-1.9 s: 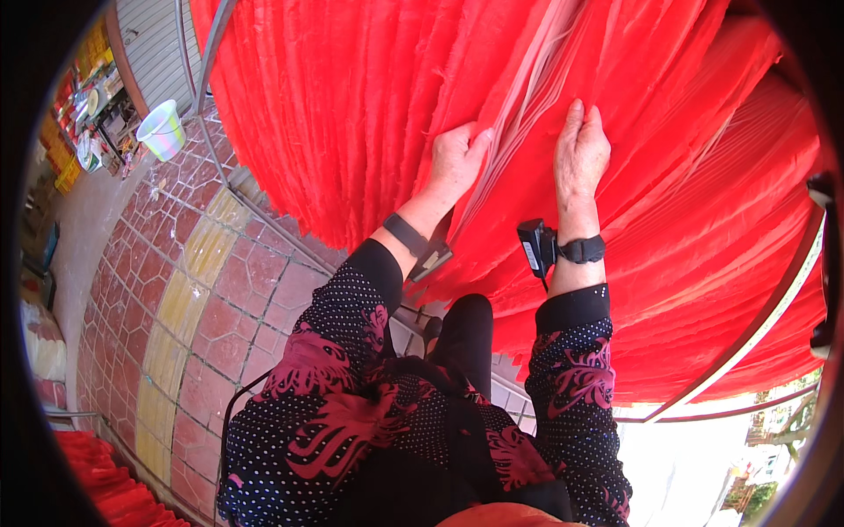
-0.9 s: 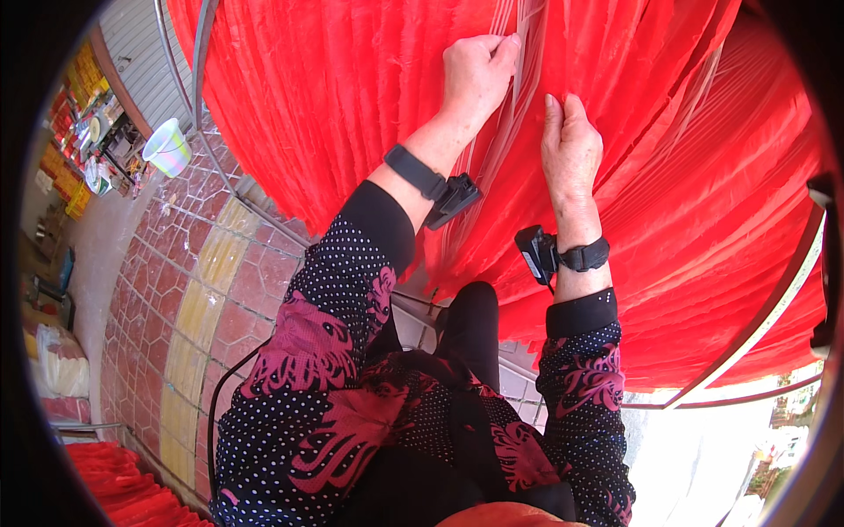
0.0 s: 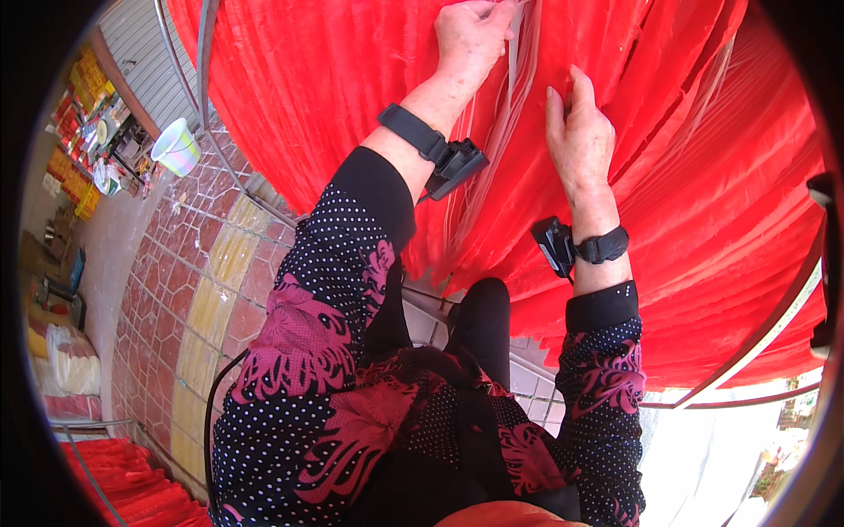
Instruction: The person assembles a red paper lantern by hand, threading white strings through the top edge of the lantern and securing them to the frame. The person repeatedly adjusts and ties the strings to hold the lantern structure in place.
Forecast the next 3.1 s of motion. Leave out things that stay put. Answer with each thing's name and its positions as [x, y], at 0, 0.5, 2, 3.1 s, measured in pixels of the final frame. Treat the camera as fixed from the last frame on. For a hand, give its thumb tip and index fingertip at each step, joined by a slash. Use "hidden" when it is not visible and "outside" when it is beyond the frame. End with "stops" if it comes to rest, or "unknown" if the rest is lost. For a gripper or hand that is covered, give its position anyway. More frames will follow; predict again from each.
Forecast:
right hand: [552, 93]/[567, 72] [558, 98]/[573, 77] [563, 100]/[574, 84] [562, 106]/[570, 91]

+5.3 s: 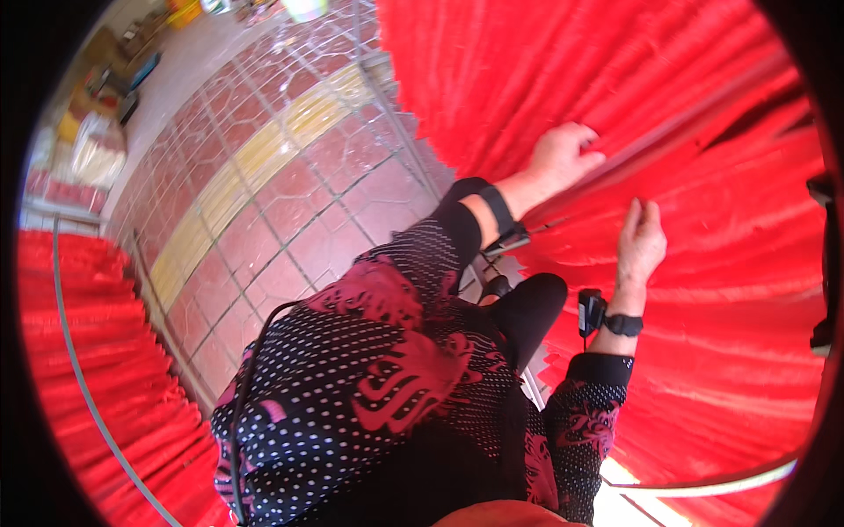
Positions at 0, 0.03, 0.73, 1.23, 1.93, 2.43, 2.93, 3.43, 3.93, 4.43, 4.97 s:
bundle of red fabric sheets with pale edges: [653, 145] [649, 143] [616, 167] [601, 179] [578, 182] [569, 176] [577, 181] [578, 183] [577, 187] [563, 183] [565, 185]
left hand: [600, 158]/[592, 141] [597, 161]/[589, 145] [526, 180]/[525, 174] [532, 187]/[527, 179] [542, 190]/[540, 190] [532, 186]/[531, 188] [543, 208]/[541, 210] [543, 212]/[542, 214] [544, 214]/[544, 214] [544, 196]/[540, 195] [542, 200]/[544, 197]
right hand: [632, 196]/[634, 205] [633, 198]/[634, 207] [596, 212]/[594, 215] [532, 214]/[534, 213] [558, 209]/[555, 208] [555, 208]/[554, 207] [547, 207]/[549, 203] [551, 210]/[553, 206] [553, 211]/[551, 209] [549, 207]/[546, 204] [550, 208]/[545, 205]

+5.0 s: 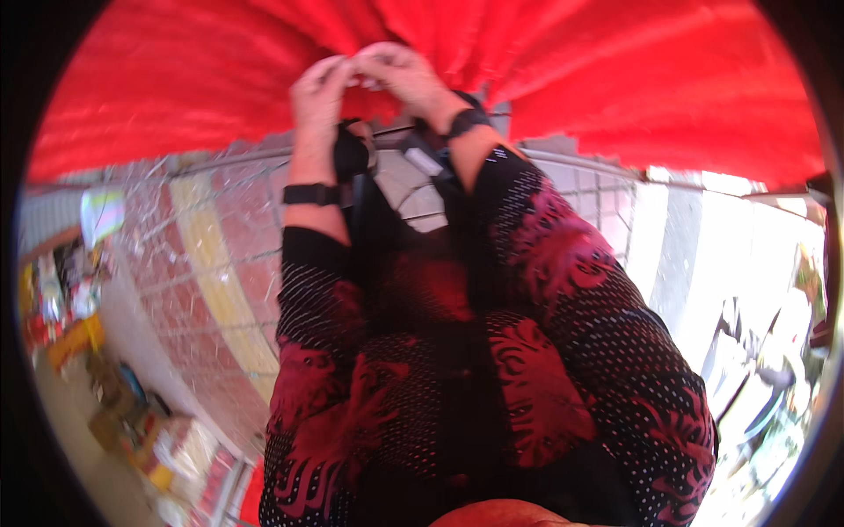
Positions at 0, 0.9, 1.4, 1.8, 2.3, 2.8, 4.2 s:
bundle of red fabric sheets with pale edges: [340, 26] [359, 14] [364, 2] outside [365, 2] [367, 1] [375, 9]
left hand: [347, 64]/[348, 57] [301, 63]/[304, 62] [338, 57]/[337, 59] [367, 57]/[358, 49] [359, 57]/[363, 52] [373, 62]/[373, 57] [369, 63]/[374, 63]
right hand: [358, 60]/[353, 64] [371, 54]/[368, 56] [376, 55]/[372, 56] [373, 57]/[369, 56] [374, 55]/[369, 55] [370, 55]/[368, 49] [374, 50]/[372, 47]

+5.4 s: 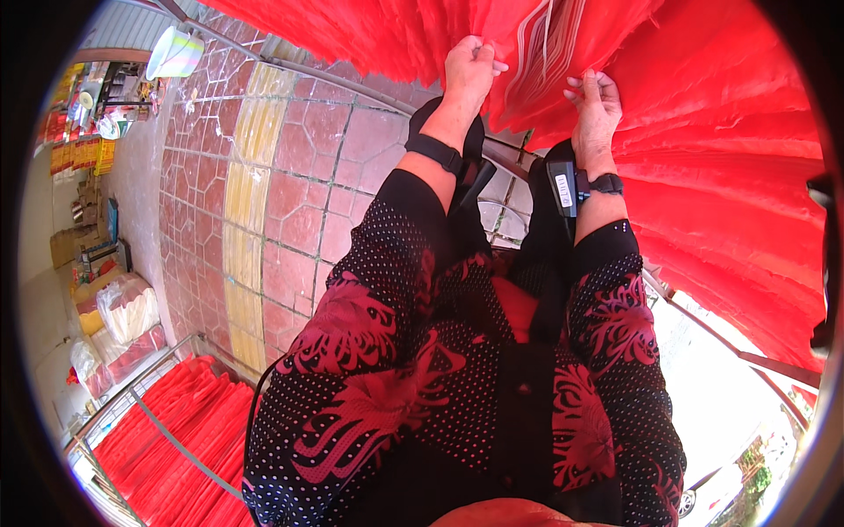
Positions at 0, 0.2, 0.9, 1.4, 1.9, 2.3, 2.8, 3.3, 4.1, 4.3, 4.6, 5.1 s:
bundle of red fabric sheets with pale edges: [543, 42] [548, 38] [553, 34] [552, 33] [569, 19] [566, 9] [565, 10] [567, 4] outside outside outside outside
left hand: [488, 45]/[493, 47] [494, 50]/[499, 49] [519, 57]/[511, 49] [502, 39]/[496, 45] [557, 78]/[549, 72] [555, 69]/[549, 61] [557, 71]/[554, 64] [544, 57]/[525, 31] [562, 64]/[562, 51] [562, 67]/[562, 51] [560, 67]/[556, 46] [554, 65]/[550, 43]
right hand: [589, 71]/[588, 73] [585, 72]/[587, 71] [571, 70]/[568, 72] [579, 69]/[571, 74] [590, 69]/[579, 72] [586, 69]/[576, 75] [579, 69]/[570, 74] [572, 76]/[570, 74] [585, 42]/[594, 45] [577, 37]/[588, 40] [576, 9]/[587, 18] outside

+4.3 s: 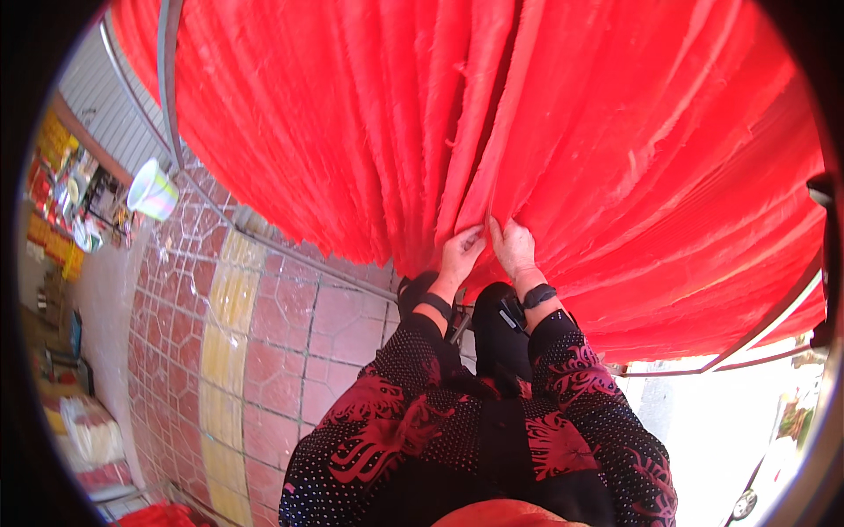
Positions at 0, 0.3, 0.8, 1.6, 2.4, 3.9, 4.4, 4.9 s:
bundle of red fabric sheets with pale edges: [508, 119] [522, 104] [502, 136] [500, 148] [497, 144] [496, 92] [497, 68] [492, 33]
left hand: [483, 241]/[482, 227] [482, 241]/[477, 224] [478, 242]/[473, 224] [465, 217]/[455, 205] [467, 156]/[474, 152] [499, 40]/[490, 28] outside outside
right hand: [491, 220]/[498, 217] [488, 203]/[495, 204] [489, 187]/[496, 189] [507, 183]/[507, 185] [522, 179]/[525, 174] [524, 63]/[531, 52] [548, 2]/outside outside

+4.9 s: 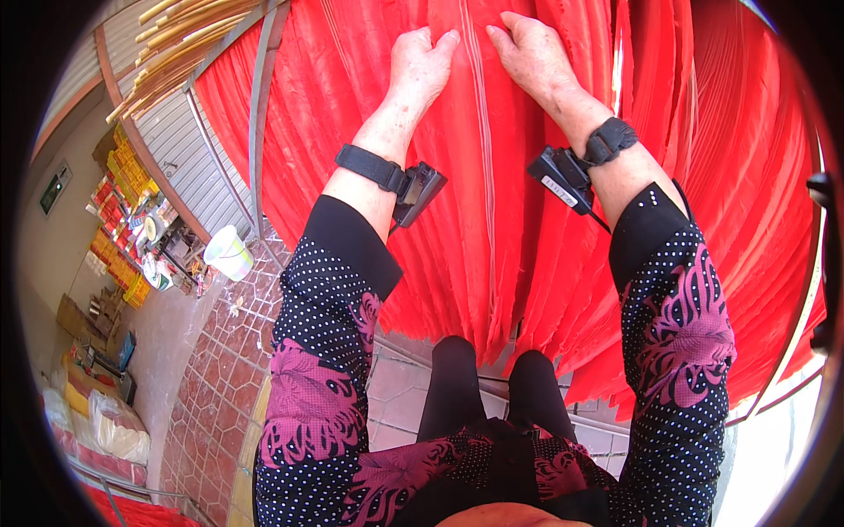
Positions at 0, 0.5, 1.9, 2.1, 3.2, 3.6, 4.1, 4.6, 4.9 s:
bundle of red fabric sheets with pale edges: [483, 138] [486, 139] [497, 226] [499, 235] [508, 182] [508, 182] [508, 182] [521, 197] [517, 183]
left hand: [455, 36]/[448, 37] outside [490, 259]/[491, 255] [490, 272]/[490, 271] [459, 264]/[461, 263] [499, 231]/[492, 216] [485, 227]/[478, 211] [509, 173]/[489, 162] [506, 118]/[497, 130]
right hand: [486, 27]/[499, 17] outside [518, 254]/[523, 254] [523, 268]/[528, 268] [518, 245]/[520, 240] [522, 203]/[535, 185] [536, 194]/[537, 190] [531, 191]/[534, 184] [529, 134]/[532, 134]

